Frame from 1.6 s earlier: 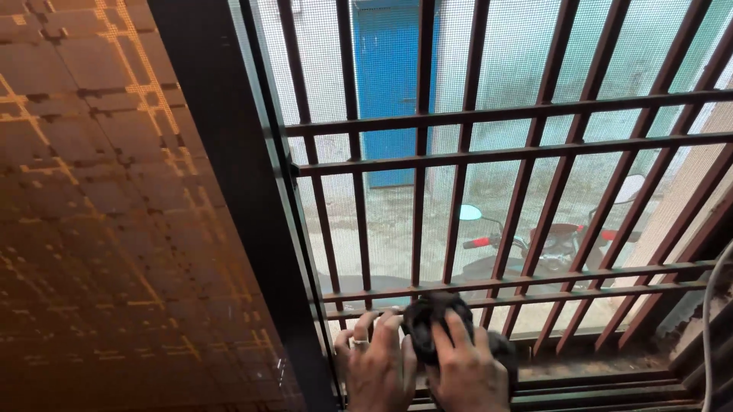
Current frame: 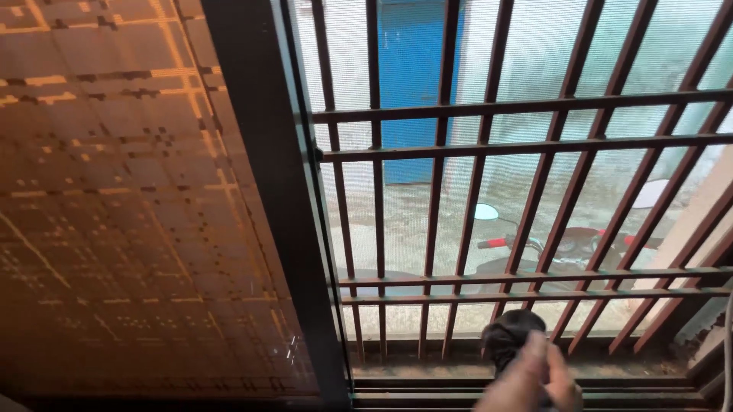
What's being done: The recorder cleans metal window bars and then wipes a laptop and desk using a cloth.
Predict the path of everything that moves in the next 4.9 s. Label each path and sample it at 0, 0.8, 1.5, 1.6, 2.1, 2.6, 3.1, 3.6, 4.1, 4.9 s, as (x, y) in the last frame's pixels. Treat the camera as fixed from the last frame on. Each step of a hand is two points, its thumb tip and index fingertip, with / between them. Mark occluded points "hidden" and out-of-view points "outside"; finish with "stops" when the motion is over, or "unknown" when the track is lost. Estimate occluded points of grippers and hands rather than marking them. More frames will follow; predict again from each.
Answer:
black cloth: (513, 338) (412, 323) (403, 327) (397, 329) (456, 337) (520, 344) (569, 344) (644, 344) (511, 362) outside
right hand: (497, 361)/(508, 336) (391, 328)/(382, 309) (395, 359)/(380, 344) (392, 361)/(380, 349) (480, 366)/(467, 356) (548, 369)/(535, 356) (604, 374)/(579, 345) (649, 347)/(674, 305) (514, 364)/(515, 321) outside/(395, 394)

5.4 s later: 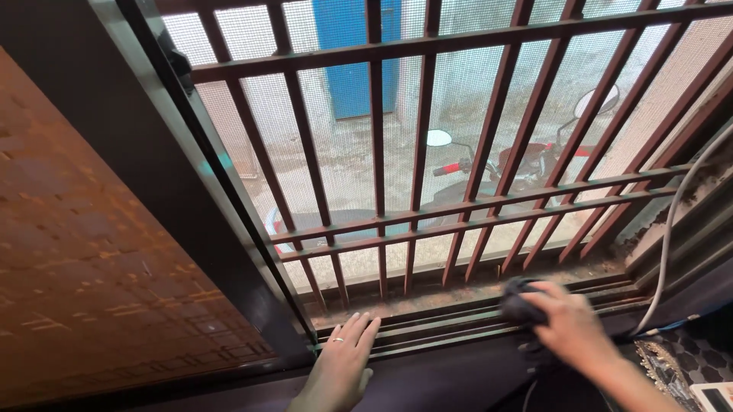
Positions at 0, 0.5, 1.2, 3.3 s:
black cloth: (525, 307) (380, 333) (605, 301) hidden
left hand: (367, 376)/(376, 319) (357, 340)/(377, 299) (463, 350)/(484, 320) unknown
right hand: (538, 325)/(522, 294) (392, 354)/(376, 330) (603, 325)/(580, 300) unknown

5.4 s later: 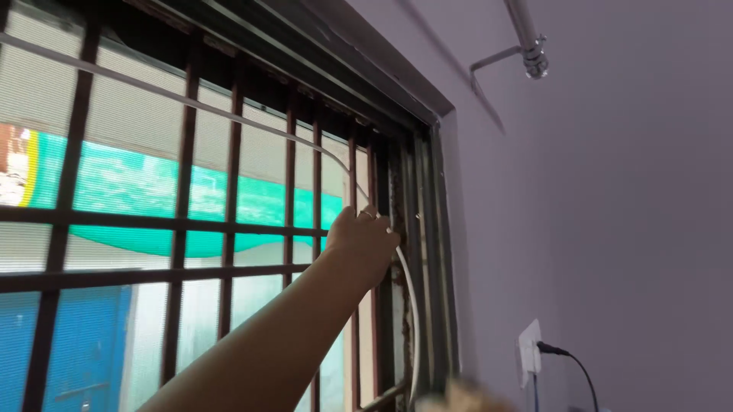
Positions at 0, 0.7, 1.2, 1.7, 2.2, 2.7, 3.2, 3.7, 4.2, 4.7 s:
black cloth: hidden (401, 218) (397, 256) (438, 300) (465, 349) (474, 318) (405, 270) (412, 310) (411, 359) outside
white cable: (396, 246) (353, 181) (378, 208) (387, 226) (410, 270) (404, 261) (386, 264) (386, 237) (388, 255) (386, 265)
left hand: (373, 276)/(392, 245) (355, 212)/(358, 190) (358, 220)/(366, 203) (429, 229)/(420, 228) (430, 302)/(413, 298) (420, 283)/(406, 287) (390, 289)/(387, 287) (390, 272)/(385, 275) (394, 285)/(386, 285) (395, 311)/(392, 310)

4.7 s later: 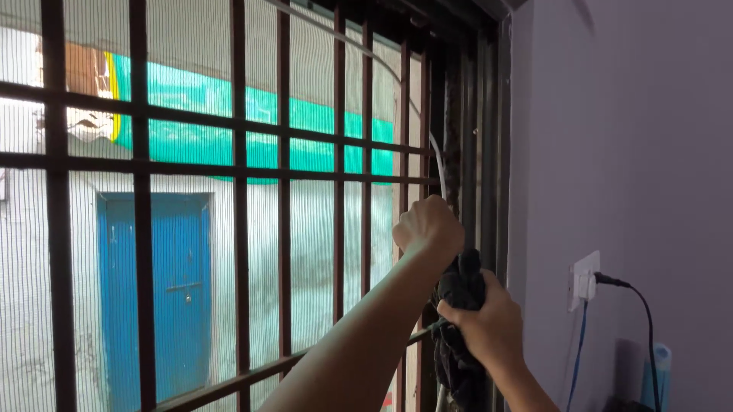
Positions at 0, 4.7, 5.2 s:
white cable: (442, 183) (464, 219) (464, 219)
left hand: (448, 230)/(445, 229) outside unknown

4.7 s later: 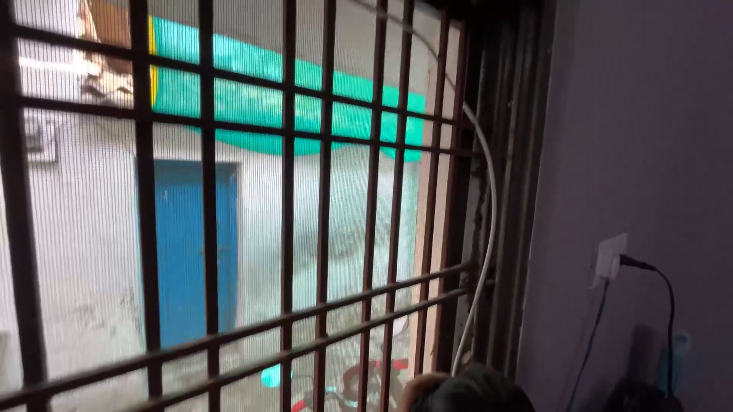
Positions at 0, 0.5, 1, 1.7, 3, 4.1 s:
black cloth: hidden hidden (527, 231) (535, 168) (498, 234) (476, 340)
white cable: (493, 189) (493, 189) (482, 155) (458, 122) (465, 135) (467, 155)

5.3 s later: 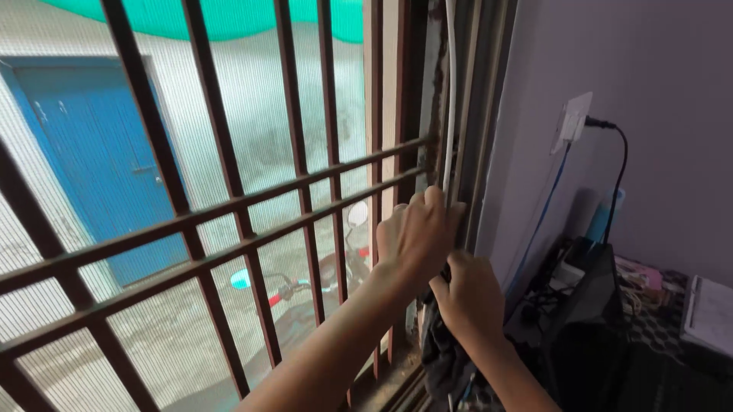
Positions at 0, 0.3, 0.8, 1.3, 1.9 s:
black cloth: (443, 349) (444, 360) outside (448, 407) outside
white cable: (450, 137) (441, 170) (438, 190) (447, 234) (433, 239)
left hand: (457, 201)/(436, 211) (443, 208)/(432, 224) (446, 213)/(429, 225) (439, 302)/(429, 317) (452, 331)/(422, 340)
right hand: (427, 272)/(448, 265) (428, 287)/(449, 282) (434, 344)/(451, 341) (434, 344)/(452, 335) (443, 388)/(458, 380)

